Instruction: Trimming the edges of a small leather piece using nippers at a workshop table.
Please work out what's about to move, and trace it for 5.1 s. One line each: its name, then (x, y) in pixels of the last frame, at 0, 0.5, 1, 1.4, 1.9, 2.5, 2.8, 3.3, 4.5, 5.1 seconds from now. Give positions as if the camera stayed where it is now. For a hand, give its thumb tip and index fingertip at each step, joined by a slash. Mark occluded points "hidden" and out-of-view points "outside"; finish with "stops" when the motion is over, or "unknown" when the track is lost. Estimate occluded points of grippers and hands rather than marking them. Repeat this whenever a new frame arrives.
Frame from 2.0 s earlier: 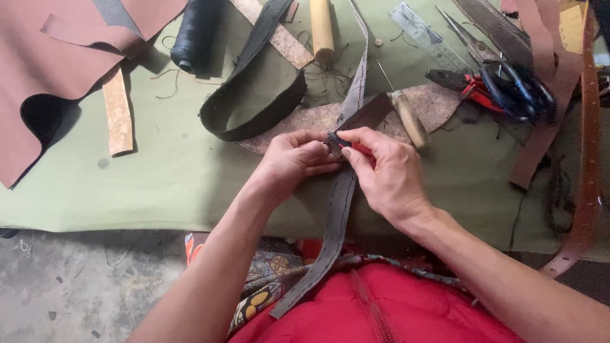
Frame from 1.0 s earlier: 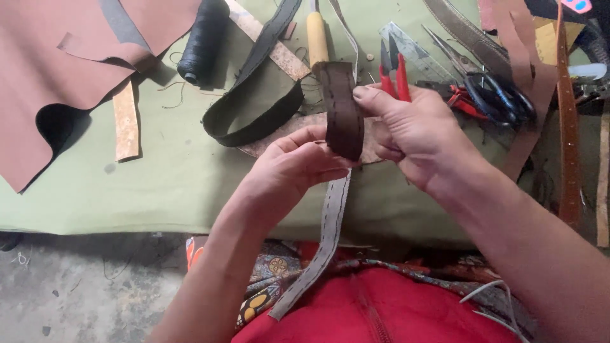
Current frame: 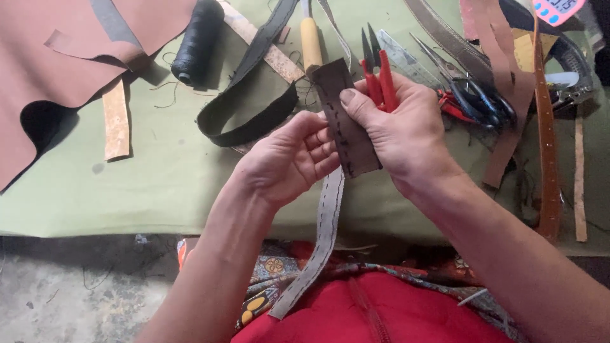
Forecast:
small dark brown leather piece: (345, 119) (362, 92) (340, 107) (332, 111) (329, 117) (335, 105) (342, 108) (343, 110) (350, 98) (349, 95)
red-handled thread nippers: (378, 74) (407, 61) (375, 74) (356, 86) (354, 88) (364, 80) (379, 75) (375, 75) (387, 68) (380, 65)
left hand: (326, 121)/(325, 125) (278, 120)/(270, 125) (331, 104)/(334, 114) (325, 109)/(333, 115) (311, 114)/(314, 126) (332, 111)/(331, 126) (317, 102)/(315, 114) (325, 98)/(328, 102) (323, 95)/(317, 99) (338, 83)/(336, 81)
right hand: (343, 92)/(353, 92) (371, 67)/(378, 71) (345, 81)/(357, 84) (338, 88)/(351, 94) (334, 95)/(342, 95) (334, 87)/(340, 91) (346, 81)/(352, 89) (344, 82)/(351, 90) (357, 68)/(362, 85) (349, 68)/(354, 77)

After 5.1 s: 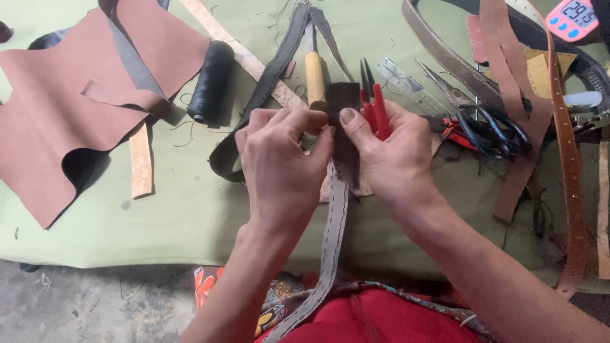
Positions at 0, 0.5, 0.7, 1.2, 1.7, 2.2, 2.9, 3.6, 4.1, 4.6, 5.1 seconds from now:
small dark brown leather piece: (343, 136) (290, 107) (294, 130) (299, 106) (336, 90) (321, 111) (340, 84) (338, 92) (336, 105) (334, 95) (374, 70)
red-handled thread nippers: (374, 105) (365, 108) (351, 110) (370, 92) (391, 64) (368, 70) (375, 57) (380, 61) (370, 70) (373, 75) (444, 29)
left hand: (330, 129)/(329, 126) (274, 114)/(272, 113) (283, 118)/(286, 117) (280, 104)/(314, 99) (299, 103)/(294, 99) (292, 107)/(294, 115) (314, 83)/(314, 88) (313, 102)/(313, 94) (309, 109)/(308, 77) (308, 97)/(304, 99) (109, 54)/(114, 62)
right hand: (343, 110)/(350, 117) (339, 113)/(341, 119) (321, 107)/(319, 118) (332, 94)/(353, 111) (346, 75)/(363, 70) (320, 103)/(329, 85) (337, 88)/(334, 63) (347, 91)/(358, 88) (348, 98)/(331, 91) (326, 100)/(332, 85) (379, 64)/(406, 59)

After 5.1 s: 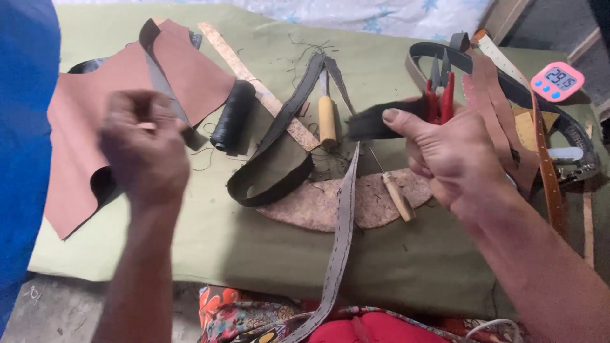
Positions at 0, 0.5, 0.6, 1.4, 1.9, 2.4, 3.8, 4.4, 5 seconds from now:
small dark brown leather piece: (381, 120) (342, 136) (314, 123) (333, 138) (323, 145) (319, 165) (305, 131) (316, 132) (331, 133)
red-handled thread nippers: (440, 93) (402, 113) (405, 131) (390, 114) (379, 122) (360, 128) (388, 116) (363, 123) (367, 128)
left hand: (158, 93)/(161, 99) (332, 139)/(329, 135) (328, 127)/(325, 120) (281, 175)/(291, 124) (320, 151)/(320, 158) (318, 157)/(329, 153) (296, 123)/(301, 126) (321, 142)/(326, 134) (336, 145)/(331, 136)
right hand: (386, 116)/(408, 114) (356, 127)/(376, 130) (386, 93)/(367, 122) (351, 125)/(372, 136) (350, 126)/(352, 133) (330, 149)/(328, 148) (360, 120)/(348, 138) (334, 144)/(332, 129) (353, 139)/(348, 136)

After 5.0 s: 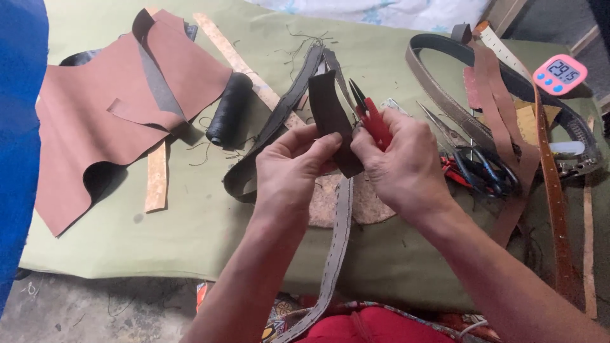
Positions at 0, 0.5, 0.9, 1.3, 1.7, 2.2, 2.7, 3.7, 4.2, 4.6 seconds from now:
small dark brown leather piece: (334, 124) (300, 111) (304, 116) (283, 124) (286, 124) (296, 133) (298, 130) (309, 130) (327, 131) (318, 132)
red-handled thread nippers: (371, 119) (373, 114) (380, 112) (350, 143) (344, 143) (338, 144) (350, 150) (375, 119) (375, 124) (369, 125)
left hand: (338, 137)/(333, 127) (306, 125)/(292, 120) (321, 135)/(307, 133) (310, 135)/(298, 136) (312, 137)/(299, 139) (314, 144)/(301, 145) (322, 147)/(323, 139) (324, 142)/(325, 140) (343, 154)/(342, 145) (335, 143)/(334, 139)
right hand: (357, 131)/(351, 128) (340, 121)/(345, 132) (349, 112)/(345, 136) (330, 160)/(339, 134) (333, 150)/(332, 120) (342, 155)/(331, 131) (336, 155)/(331, 128) (347, 132)/(352, 142) (345, 138)/(363, 153) (340, 141)/(351, 153)

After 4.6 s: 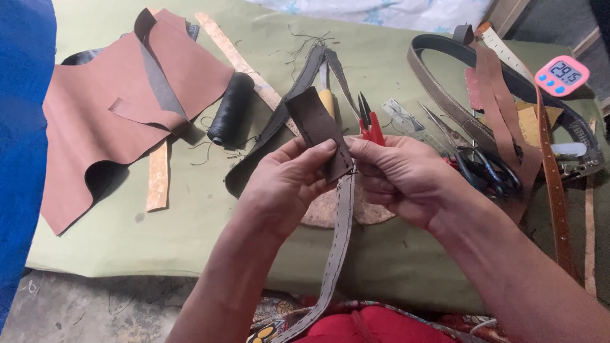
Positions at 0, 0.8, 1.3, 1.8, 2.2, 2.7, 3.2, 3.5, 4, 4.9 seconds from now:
small dark brown leather piece: (319, 131) (316, 123) (317, 125) (317, 122) (317, 121) (318, 122) (299, 118) (302, 117) (291, 114) (290, 126)
red-handled thread nippers: (370, 125) (386, 121) (378, 121) (373, 119) (372, 117) (367, 122) (375, 122) (367, 122) (358, 129) (384, 111)
left hand: (336, 143)/(335, 139) (325, 138)/(327, 136) (327, 134)/(326, 128) (326, 131)/(321, 123) (327, 140)/(319, 126) (332, 138)/(323, 125) (319, 133)/(308, 124) (328, 137)/(315, 123) (326, 138)/(306, 108) (315, 139)/(278, 133)
right hand: (341, 141)/(352, 153) (354, 136)/(355, 141) (345, 138)/(350, 147) (344, 133)/(343, 141) (337, 135)/(341, 140) (348, 137)/(343, 142) (350, 130)/(343, 131) (338, 132)/(339, 134) (335, 143)/(335, 137) (354, 130)/(348, 127)

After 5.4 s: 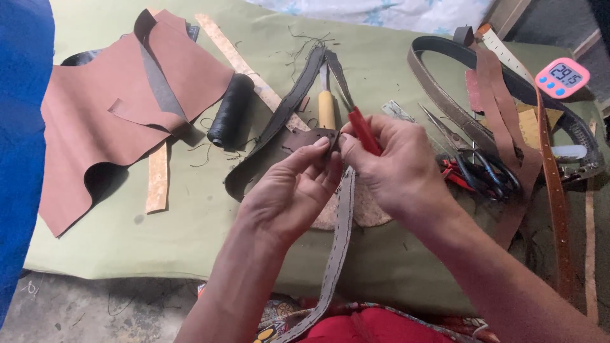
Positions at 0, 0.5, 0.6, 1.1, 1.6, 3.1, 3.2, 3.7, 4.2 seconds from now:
small dark brown leather piece: (300, 143) (305, 129) (312, 134) (356, 183) (324, 175) (319, 161) (317, 159) (308, 161) (310, 170)
red-handled thread nippers: (361, 127) (410, 109) (401, 113) (387, 117) (362, 129) hidden (370, 117) (355, 146) (349, 153)
left hand: (326, 146)/(326, 140) (329, 151)/(322, 129) (340, 161)/(329, 138) (367, 206)/(377, 173) (333, 149)/(338, 153) (320, 142)/(320, 158) (317, 142)/(312, 159) (310, 137)/(309, 156) (316, 146)/(319, 153)
right hand: (341, 141)/(338, 140) (387, 116)/(381, 134) (377, 113)/(365, 135) (356, 129)/(366, 144) (334, 142)/(339, 143) (347, 115)/(348, 137) (357, 120)/(352, 122) (340, 159)/(333, 132) (333, 160)/(331, 137)

